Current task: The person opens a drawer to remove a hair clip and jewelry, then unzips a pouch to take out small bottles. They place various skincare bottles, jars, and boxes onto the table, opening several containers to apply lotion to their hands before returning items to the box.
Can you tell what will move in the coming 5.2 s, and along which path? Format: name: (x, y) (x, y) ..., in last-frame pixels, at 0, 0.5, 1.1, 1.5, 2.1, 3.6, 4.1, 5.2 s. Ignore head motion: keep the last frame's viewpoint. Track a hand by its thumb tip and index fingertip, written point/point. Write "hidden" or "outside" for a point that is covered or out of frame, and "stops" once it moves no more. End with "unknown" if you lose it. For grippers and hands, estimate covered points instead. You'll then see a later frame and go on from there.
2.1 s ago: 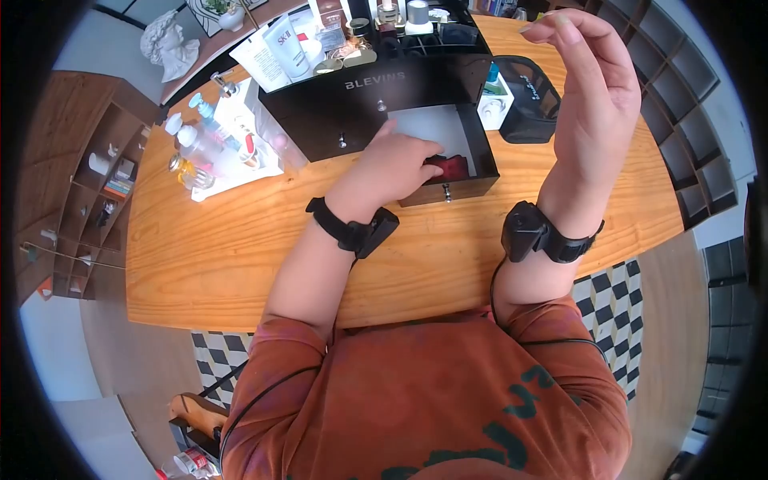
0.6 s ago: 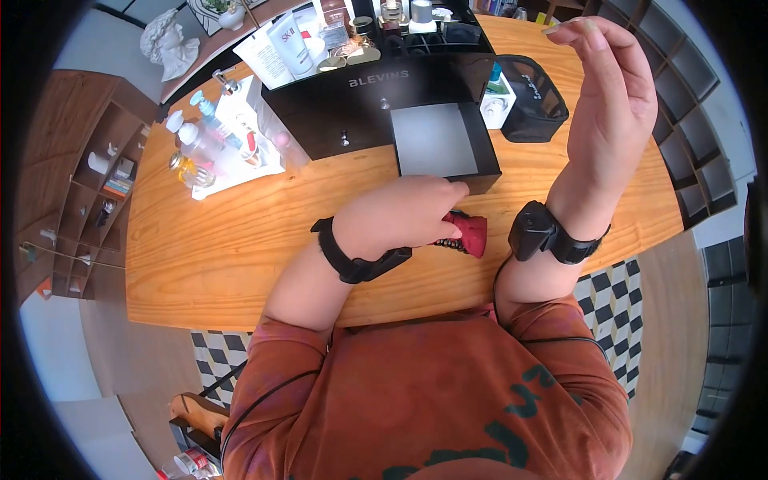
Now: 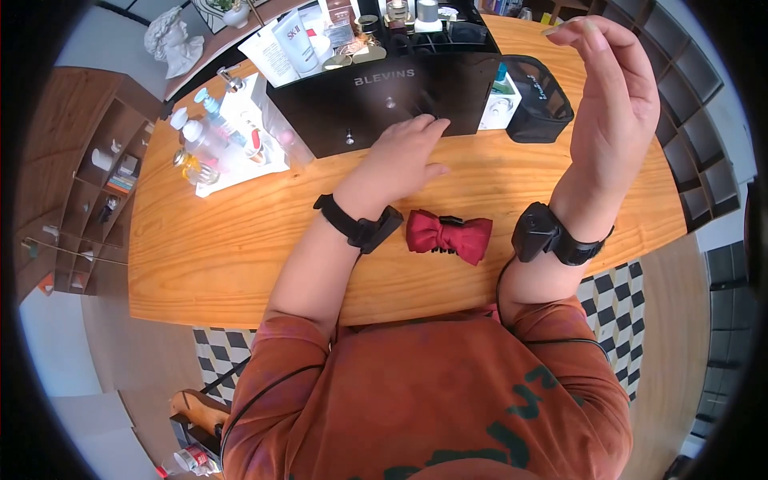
red bow hair clip: (449, 235) (463, 240) (444, 177) stops
black drawer with silver knob: (349, 139) (349, 139) (349, 139) (344, 131) (344, 137) (354, 169) stops
silver ring hair clip with red roses and dangling beads: hidden hidden hidden hidden hidden (367, 166) (374, 106) (454, 43)
metal hair clip with pale flower: hidden hidden hidden hidden (333, 133) (333, 133) hidden (352, 139)
left hand: (443, 170)/(444, 123) (446, 251)/(460, 215) (408, 153)/(402, 126) (372, 160)/(351, 145) (381, 179)/(355, 179) (348, 170)/(356, 162) (331, 152)/(363, 110) (354, 162)/(354, 156)
right hand: (597, 42)/(579, 20) (593, 43)/(575, 22) (589, 42)/(574, 20) (487, 50)/(483, 35) (381, 153)/(375, 149) (403, 136)/(390, 110) (360, 129)/(356, 100) (457, 39)/(429, 27)

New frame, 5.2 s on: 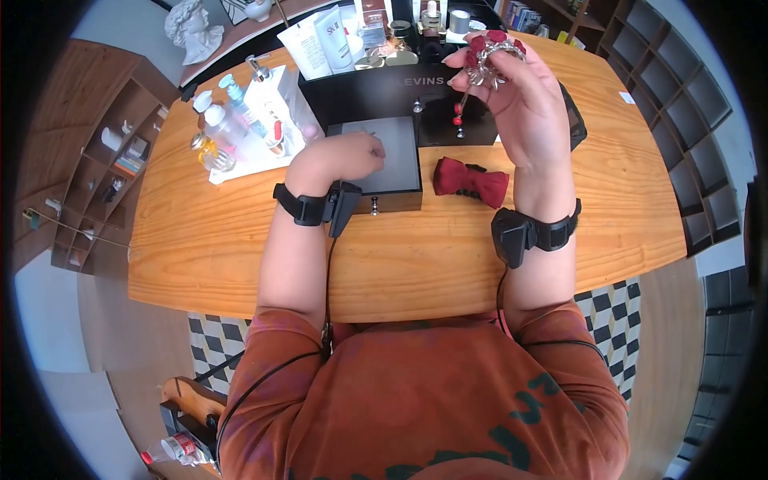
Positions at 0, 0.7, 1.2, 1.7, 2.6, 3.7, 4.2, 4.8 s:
black drawer with silver knob: (379, 168) (379, 168) (379, 168) (379, 168) (379, 168) (373, 151) (363, 131) (376, 134)
silver ring hair clip with red roses and dangling beads: (493, 58) (514, 86) (530, 99) (532, 106) (495, 135) (525, 117) (494, 126) (404, 183)
metal hair clip with pale flower: (376, 139) (389, 176) (390, 183) (390, 186) (385, 127) (461, 98) (441, 115) (414, 207)
left hand: (376, 162)/(376, 156) (385, 173)/(383, 169) (381, 181)/(385, 175) (379, 183)/(386, 182) (374, 110)/(381, 104) (417, 219)/(412, 204) (383, 173)/(383, 132) (378, 183)/(391, 129)
right hand: (497, 54)/(472, 40) (488, 44)/(470, 38) (525, 36)/(477, 44) (525, 42)/(474, 45) (443, 100)/(410, 67) (485, 88)/(465, 92) (447, 106)/(446, 113) (400, 177)/(398, 178)

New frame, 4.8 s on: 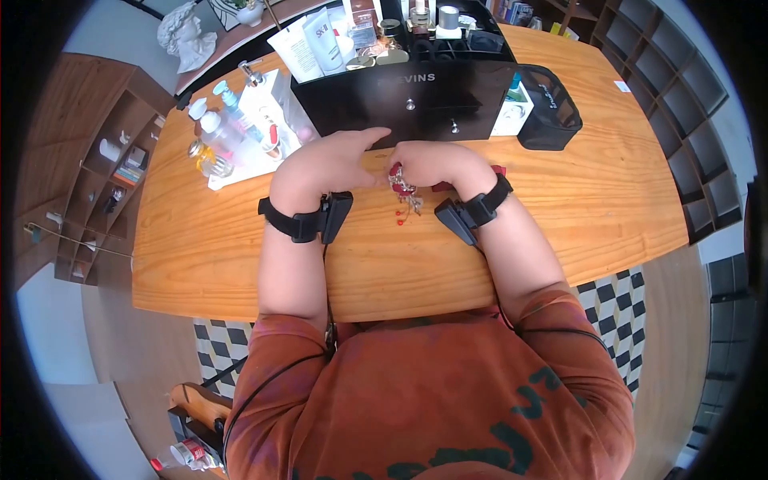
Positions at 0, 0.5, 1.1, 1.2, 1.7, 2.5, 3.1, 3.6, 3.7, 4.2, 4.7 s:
red bow hair clip: (497, 174) (497, 174) (497, 174) (497, 174) (497, 174) (497, 174) (464, 160) (456, 154) stops
silver ring hair clip with red roses and dangling beads: (401, 181) (391, 184) (401, 186) (401, 183) (391, 176) (375, 175) (363, 175) stops
metal hair clip with pale flower: (412, 204) (416, 193) (408, 177) (410, 178) (407, 178) hidden hidden hidden hidden hidden hidden
green bottle with teal cap: (515, 85) (515, 85) (515, 85) (517, 84) (537, 65) (516, 126) stops
small white pump bottle: hidden hidden hidden hidden hidden hidden hidden (519, 45) (535, 40) (525, 154) (519, 151)
left hand: (374, 182)/(385, 128) (377, 185)/(386, 132) (398, 195)/(399, 156) (400, 196)/(401, 163) (387, 185)/(387, 157) (444, 183)/(449, 150) (436, 201)/(436, 179) (434, 199)/(439, 170) (432, 198)/(434, 171) (437, 201)/(444, 159) (441, 199)/(453, 152)
right hand: (396, 175)/(394, 177) (389, 185)/(391, 174) (528, 65)/(532, 62) (517, 81)/(527, 73) (540, 52)/(550, 50) (525, 122)/(526, 104) (518, 64)/(523, 47) (520, 44)/(524, 37) (549, 36)/(553, 32) (530, 148)/(533, 137) (586, 109)/(591, 110)

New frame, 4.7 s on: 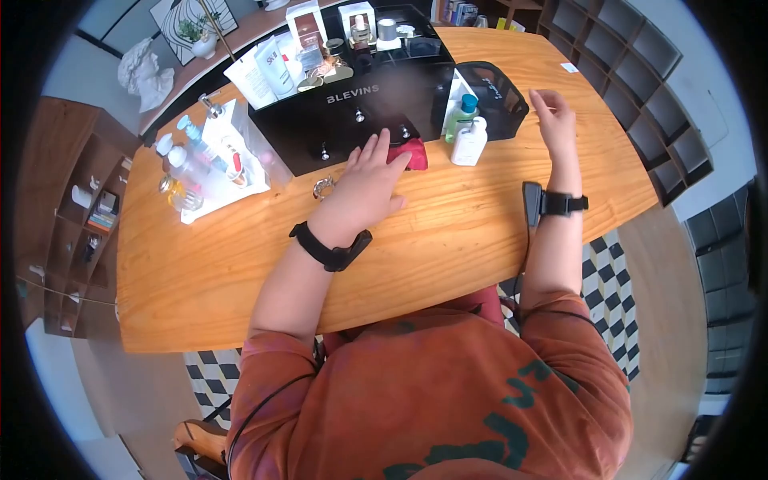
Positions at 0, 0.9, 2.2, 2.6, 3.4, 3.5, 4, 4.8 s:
red bow hair clip: (407, 155) (388, 161) stops
black mesh zip pouch: (496, 98) (527, 198) (405, 259) (410, 275) (413, 254) (412, 254) (413, 256) (409, 266)
left hand: (400, 200)/(405, 154) (386, 224)/(391, 209) (361, 223)/(360, 231) (375, 219)/(375, 227) (372, 216)/(368, 218) (372, 215)/(367, 218) (367, 212)/(368, 210) (371, 213)/(371, 213)
right hand: (528, 93)/(534, 93) (577, 198)/(587, 202) (416, 223)/(432, 218) (390, 236)/(398, 240) (404, 210)/(424, 208) (404, 209)/(424, 207) (400, 213)/(391, 201) (381, 210)/(387, 216)

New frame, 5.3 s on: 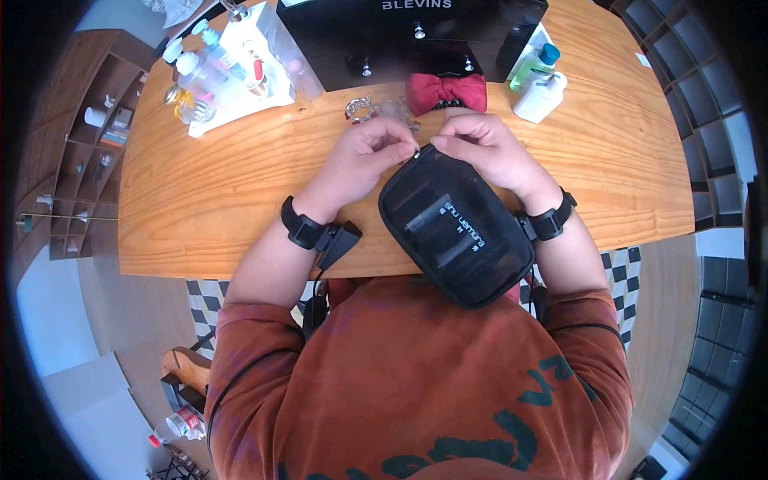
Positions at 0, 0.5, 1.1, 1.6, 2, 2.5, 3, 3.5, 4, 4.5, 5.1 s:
black mesh zip pouch: (456, 227) (451, 233) (454, 231) (453, 234) (450, 237) (467, 204) (458, 160) (405, 206) (420, 220) (459, 165) (438, 166)
left hand: (412, 148)/(410, 149) (417, 144)/(415, 147) (413, 145)/(418, 148) (420, 145)/(423, 147) (423, 148)/(422, 154) (410, 147)/(408, 150) (404, 137)/(405, 140) (387, 137)/(395, 139) (408, 155)/(409, 161) (383, 118)/(385, 123) (366, 104)/(374, 107)
right hand: (435, 144)/(438, 155) (429, 155)/(434, 164) (453, 135)/(441, 147) (422, 166)/(429, 166) (420, 168)/(429, 168) (453, 132)/(460, 139) (473, 89)/(475, 104) (480, 212)/(446, 197) (430, 163)/(435, 168) (458, 105)/(470, 113) (471, 133)/(474, 137)

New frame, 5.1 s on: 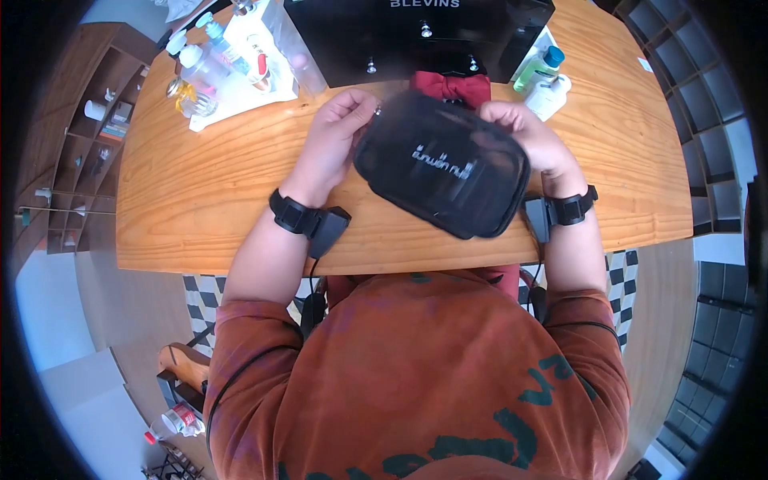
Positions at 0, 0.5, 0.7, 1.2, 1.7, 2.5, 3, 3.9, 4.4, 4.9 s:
black mesh zip pouch: (442, 164) (421, 234) (424, 235) (452, 194) (488, 173) (491, 161) (497, 173) (496, 172) (496, 175) (506, 174)
small dark brown bottle: hidden hidden hidden hidden hidden hidden hidden hidden (585, 117) (589, 89)
left hand: (371, 100)/(379, 103) (404, 133)/(409, 142) (406, 132)/(411, 142) (380, 112)/(381, 117) (419, 158)/(423, 150) (418, 185)/(438, 139) (435, 198)/(448, 109) (422, 77)/(400, 39) (442, 114)/(433, 78) (461, 150)/(463, 103)
right hand: (474, 132)/(478, 136) (422, 159)/(419, 143) (418, 166)/(420, 157) (456, 118)/(462, 123) (518, 87)/(519, 97) (524, 91)/(534, 106) (549, 133)/(557, 134) (468, 209)/(472, 156) (560, 154)/(579, 101) (582, 89)/(597, 79)

